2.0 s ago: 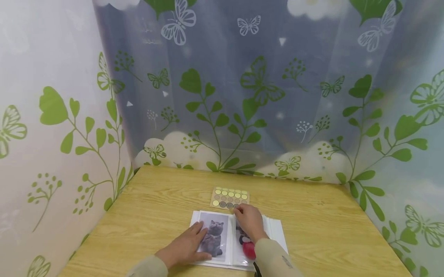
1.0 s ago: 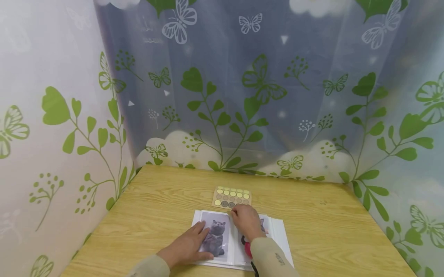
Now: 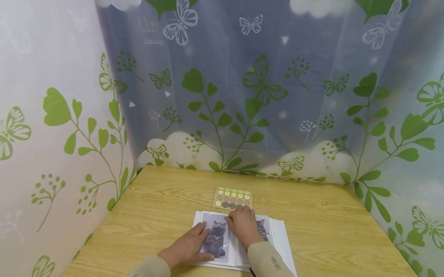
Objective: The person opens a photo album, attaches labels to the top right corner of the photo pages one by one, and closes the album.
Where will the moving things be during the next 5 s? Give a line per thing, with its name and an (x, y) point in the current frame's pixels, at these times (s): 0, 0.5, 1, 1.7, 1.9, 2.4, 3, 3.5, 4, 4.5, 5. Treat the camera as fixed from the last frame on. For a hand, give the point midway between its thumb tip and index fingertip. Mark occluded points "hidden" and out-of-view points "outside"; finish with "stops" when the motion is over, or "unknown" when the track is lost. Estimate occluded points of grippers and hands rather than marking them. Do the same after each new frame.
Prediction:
right hand: (227, 214) (227, 216) (224, 220) (224, 223) (224, 221) (223, 219) (221, 218) (220, 218) (220, 219) (220, 219) (221, 223)

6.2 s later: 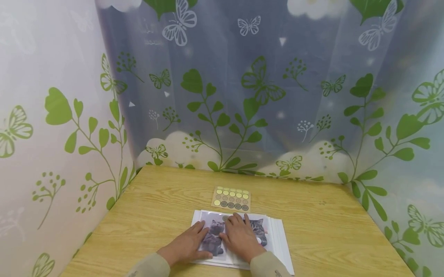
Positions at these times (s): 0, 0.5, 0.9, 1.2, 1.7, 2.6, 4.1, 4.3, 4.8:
right hand: (222, 220) (221, 219) (220, 221) (220, 221) (222, 221) (235, 223) (255, 225) stops

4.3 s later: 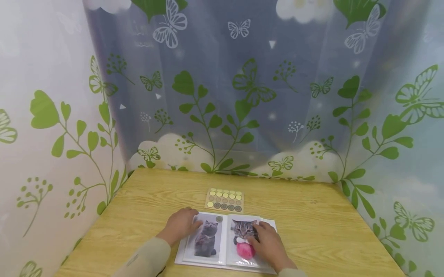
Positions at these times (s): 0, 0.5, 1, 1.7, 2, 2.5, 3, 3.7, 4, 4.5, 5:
sheet of round stickers: (224, 200) (224, 200) (224, 200) (224, 200) (226, 201) (226, 200) (229, 197) (230, 194) (231, 195) (240, 198) (245, 201)
round dark label sticker: (217, 205) (217, 205) (217, 205) (217, 205) (217, 205) (218, 206) (222, 205) (223, 202) (227, 202) (236, 206) (244, 209)
left hand: (201, 214) (206, 202) (208, 195) (210, 197) (210, 197) (212, 198) (215, 196) (217, 195) (221, 195) (230, 197) (239, 203)
right hand: (249, 226) (251, 226) (253, 226) (253, 226) (253, 226) (254, 226) (254, 226) (251, 223) (250, 221) (246, 210) (244, 208)

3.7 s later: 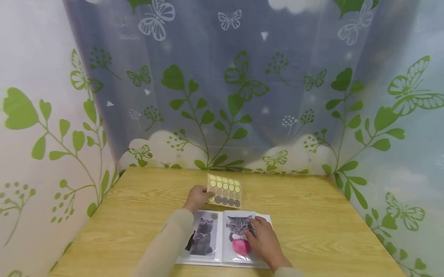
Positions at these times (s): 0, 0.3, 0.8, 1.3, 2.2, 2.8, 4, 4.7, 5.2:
sheet of round stickers: (224, 191) (226, 192) (235, 195) (240, 198) (239, 196) (240, 198) (241, 200) (235, 202) (225, 195)
round dark label sticker: (218, 199) (221, 199) (231, 203) (239, 206) (238, 210) (238, 212) (240, 212) (247, 211) (252, 212)
left hand: (212, 193) (216, 193) (225, 194) (234, 200) (235, 204) (236, 205) (235, 204) (229, 202) (217, 195)
right hand: (246, 220) (245, 217) (241, 207) (239, 205) (237, 207) (237, 209) (241, 209) (247, 206) (252, 208)

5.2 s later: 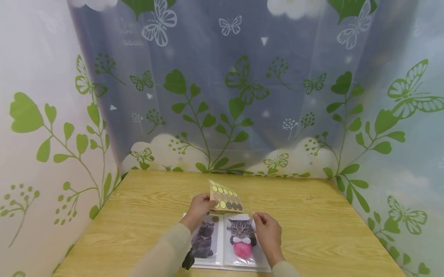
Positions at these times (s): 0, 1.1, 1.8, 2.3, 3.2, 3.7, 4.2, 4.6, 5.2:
sheet of round stickers: (225, 198) (210, 197) stops
round dark label sticker: (253, 215) (258, 217) (258, 217) (260, 217) (263, 216) (263, 216) (259, 215) (256, 215) (253, 215)
left hand: (218, 197) (195, 193) (201, 196) (210, 201) (229, 227) (234, 238) (236, 242) stops
right hand: (253, 210) (259, 212) (260, 212) (261, 212) (264, 210) (265, 210) (260, 210) (254, 210) (252, 211)

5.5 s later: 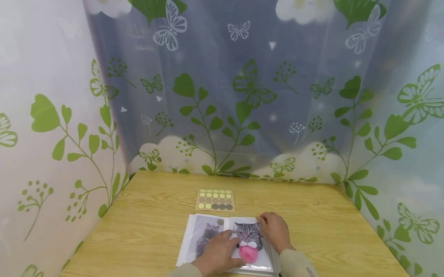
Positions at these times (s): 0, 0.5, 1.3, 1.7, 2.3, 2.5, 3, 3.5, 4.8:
right hand: (257, 215) (254, 219) (253, 221) (250, 224) (252, 226) (252, 227) (253, 223) stops

